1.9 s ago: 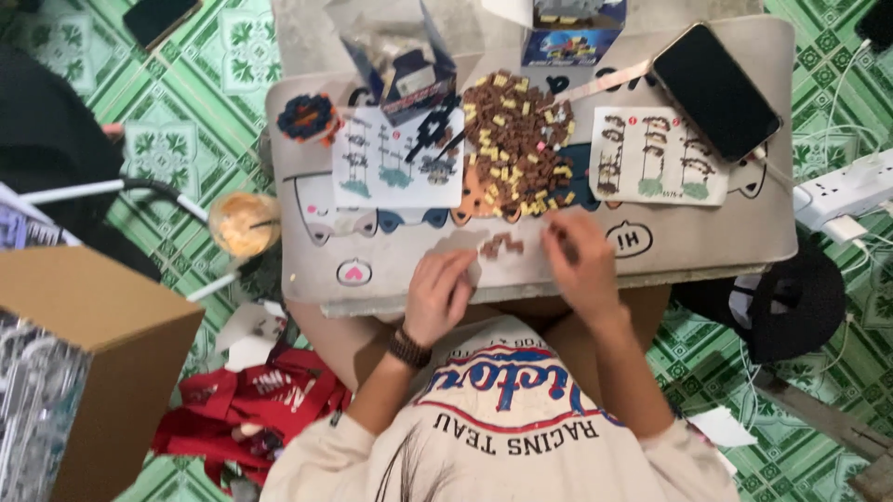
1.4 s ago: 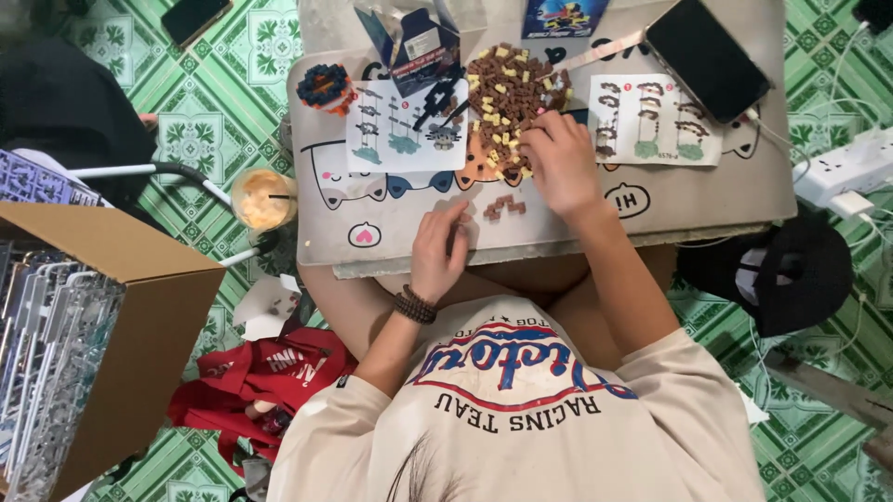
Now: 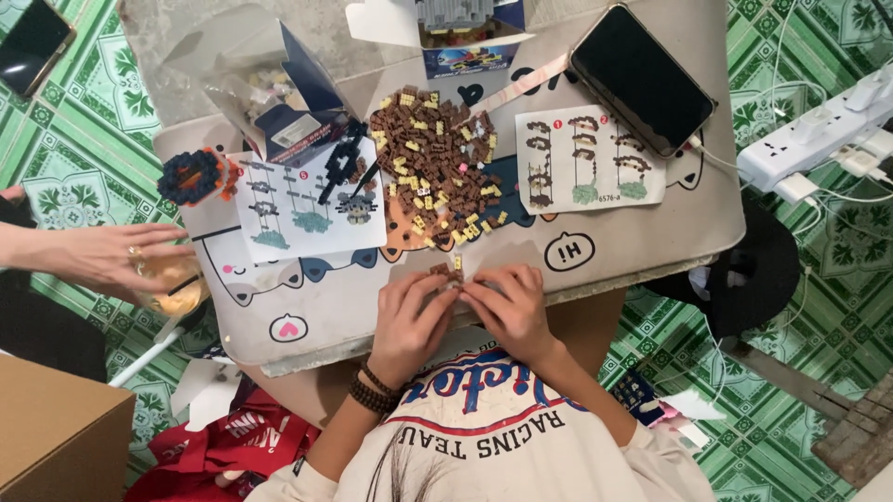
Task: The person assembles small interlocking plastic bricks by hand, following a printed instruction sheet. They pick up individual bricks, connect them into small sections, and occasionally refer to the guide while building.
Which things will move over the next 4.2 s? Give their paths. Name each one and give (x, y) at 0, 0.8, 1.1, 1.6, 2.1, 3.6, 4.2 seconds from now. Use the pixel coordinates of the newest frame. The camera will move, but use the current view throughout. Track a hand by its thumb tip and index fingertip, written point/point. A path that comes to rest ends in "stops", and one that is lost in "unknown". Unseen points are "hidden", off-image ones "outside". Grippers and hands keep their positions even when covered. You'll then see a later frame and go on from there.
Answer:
small brown brick section: (445, 275) (445, 274) (445, 274) (439, 277) (455, 270) (449, 254) (450, 253)
left hand: (451, 303)/(456, 292) (452, 300)/(454, 288) (454, 303)/(452, 288) (450, 305)/(452, 289) (440, 300)/(445, 293) (445, 283)/(444, 283) (451, 284)/(448, 285)
right hand: (462, 294)/(465, 289) (467, 280)/(459, 264) (466, 282)/(458, 266) (467, 278)/(460, 272) (473, 288)/(466, 281) (463, 270)/(462, 280) (468, 271)/(461, 277)

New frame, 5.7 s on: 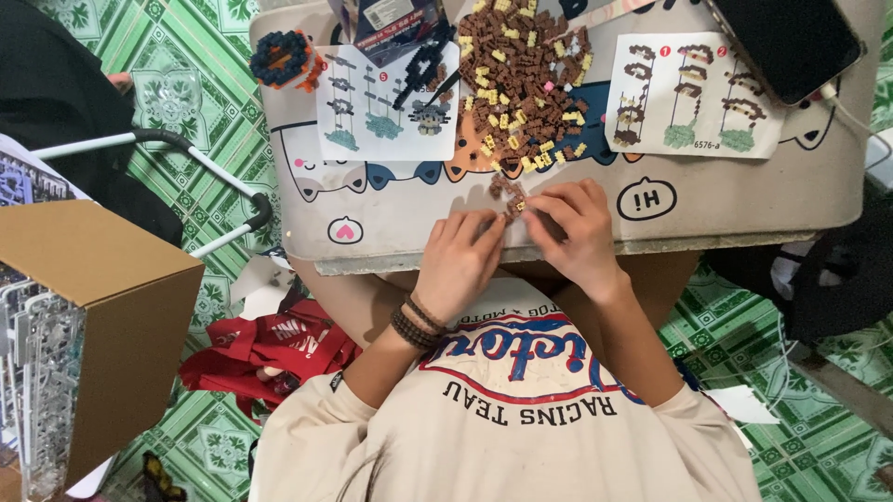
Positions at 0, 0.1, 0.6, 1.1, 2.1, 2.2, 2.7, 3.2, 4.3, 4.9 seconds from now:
small brown brick section: (508, 194) (507, 194) (502, 210) (509, 206) (553, 192) (560, 190) (569, 183) (568, 216) hidden hidden
small pale yellow brick: (520, 205) (520, 205) (532, 199) (539, 190) (552, 172) stops
left hand: (499, 243)/(505, 222) (498, 244)/(503, 219) (499, 199)/(501, 187) (508, 221)/(501, 200) (537, 203)/(537, 184) (545, 204)/(547, 180) (564, 190)/(559, 152) (570, 228)/(566, 207) (534, 364)/(530, 359) (498, 288)/(494, 285)
right hand: (527, 208)/(526, 202) (525, 205)/(524, 200) (537, 201)/(536, 194) (518, 222)/(516, 212) (557, 196)/(564, 176) (569, 202)/(567, 188) (573, 207)/(580, 181) (587, 223)/(585, 208) (542, 326)/(531, 316) (545, 298)/(544, 279)

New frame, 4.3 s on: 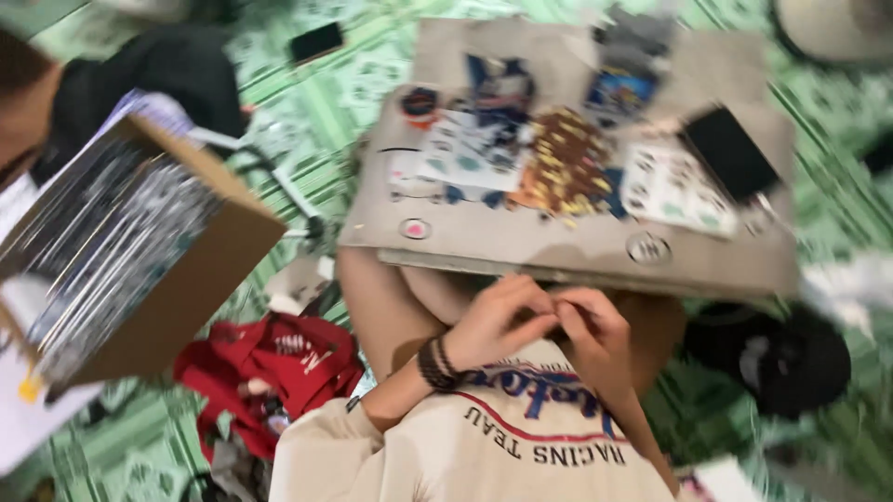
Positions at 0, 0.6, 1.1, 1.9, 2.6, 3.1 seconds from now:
left hand: (556, 322)/(554, 316) (525, 279)/(522, 277) (526, 216)/(526, 211) (569, 235)/(570, 228) (563, 237)/(564, 227) (535, 219)/(536, 203)
right hand: (562, 302)/(553, 295) (563, 291)/(563, 276) (587, 229)/(584, 225) (589, 225)/(585, 219) (607, 231)/(595, 222) (622, 226)/(608, 218)

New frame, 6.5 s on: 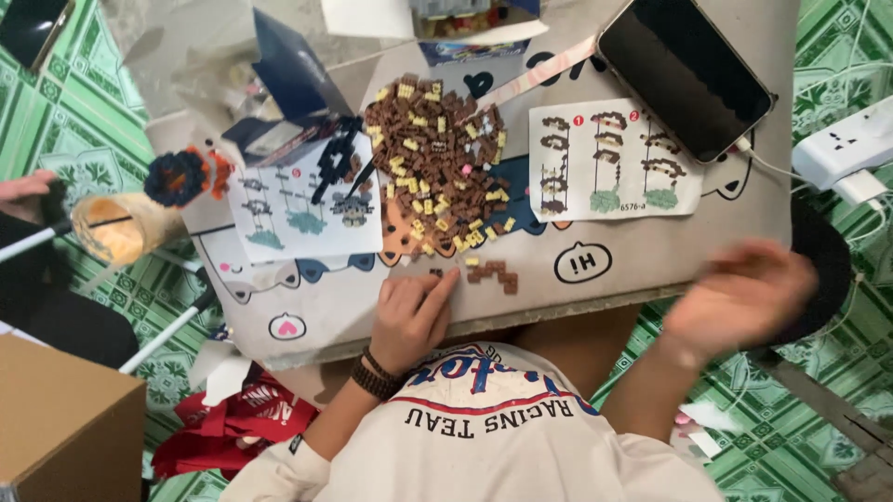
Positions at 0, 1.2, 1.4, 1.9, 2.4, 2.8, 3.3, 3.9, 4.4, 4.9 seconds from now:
small brown brick section: (493, 275) (493, 275) (493, 275) (493, 275) (493, 275) (493, 275) (498, 280) (476, 262) (426, 209) (434, 190)
left hand: (445, 293)/(454, 271) (443, 294)/(459, 277) (448, 301)/(457, 282) (448, 323)/(454, 293) (445, 300)/(452, 283) (461, 312)/(470, 301) (484, 270)/(488, 259) (463, 256)/(459, 242) (410, 215)/(411, 195) (421, 184)/(423, 177)
right hand: (782, 304)/(767, 262) (590, 151)/(569, 142) (591, 148)/(577, 143) (576, 143)/(570, 135) (587, 149)/(567, 138) (579, 155)/(562, 147) (585, 153)/(566, 139) (587, 155)/(568, 144) (431, 217)/(418, 187) (429, 194)/(425, 184)

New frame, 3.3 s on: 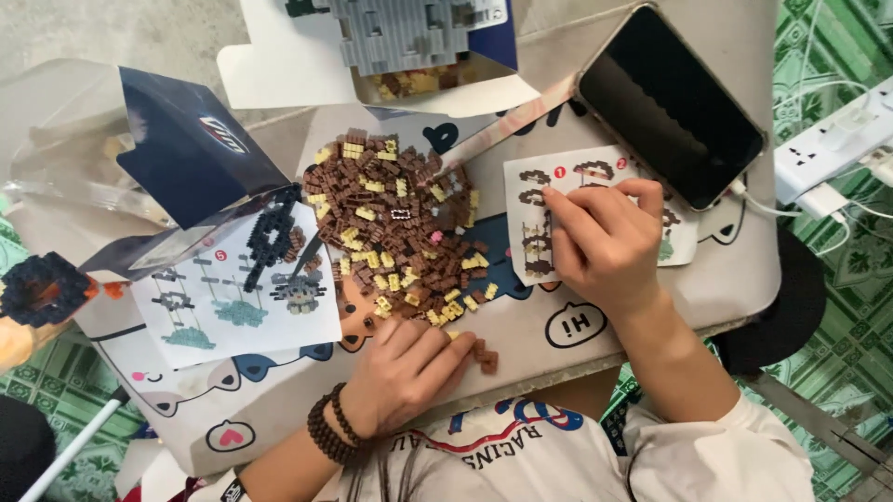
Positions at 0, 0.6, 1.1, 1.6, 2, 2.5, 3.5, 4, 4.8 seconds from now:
small brown brick section: (481, 354) (455, 345) (391, 291) (398, 271) hidden hidden hidden (419, 271) (414, 262)
left hand: (466, 351)/(468, 337) (440, 346)/(434, 331) (370, 313)/(368, 289) (380, 275)/(382, 264) (405, 316)/(412, 302) (348, 273)/(346, 258) (365, 282)/(371, 263) (399, 308)/(394, 292) (398, 289)/(393, 275)
right hand: (572, 210)/(548, 195) (573, 211)/(549, 199) (396, 308)/(377, 275) (392, 287)/(385, 277) (418, 292)/(402, 281) (407, 289)/(386, 266) (438, 249)/(433, 236) (422, 279)/(414, 267) (422, 279)/(406, 272)

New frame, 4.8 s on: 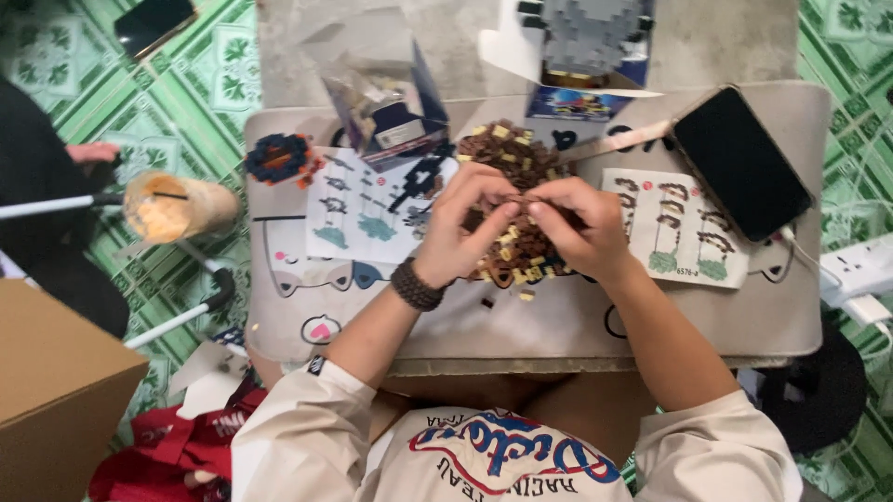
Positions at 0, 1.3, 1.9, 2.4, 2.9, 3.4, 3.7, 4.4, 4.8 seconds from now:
small brown brick section: (523, 201) hidden hidden (520, 176) (513, 195) (515, 188) (510, 190) (510, 201) (515, 195)
left hand: (516, 203)/(517, 191) (469, 170)/(480, 165) (493, 177)/(505, 156) (502, 178)/(502, 157) (504, 192)/(507, 176) (499, 184)/(502, 173) (500, 186)/(499, 172) (503, 193)/(494, 177) (503, 196)/(512, 187)
right hand: (535, 199)/(526, 193) (547, 203)/(544, 182) (519, 220)/(531, 223) (533, 186)/(530, 182) (525, 194)/(519, 198) (535, 186)/(525, 190) (529, 187)/(525, 188) (520, 196)/(511, 201) (525, 194)/(511, 196)

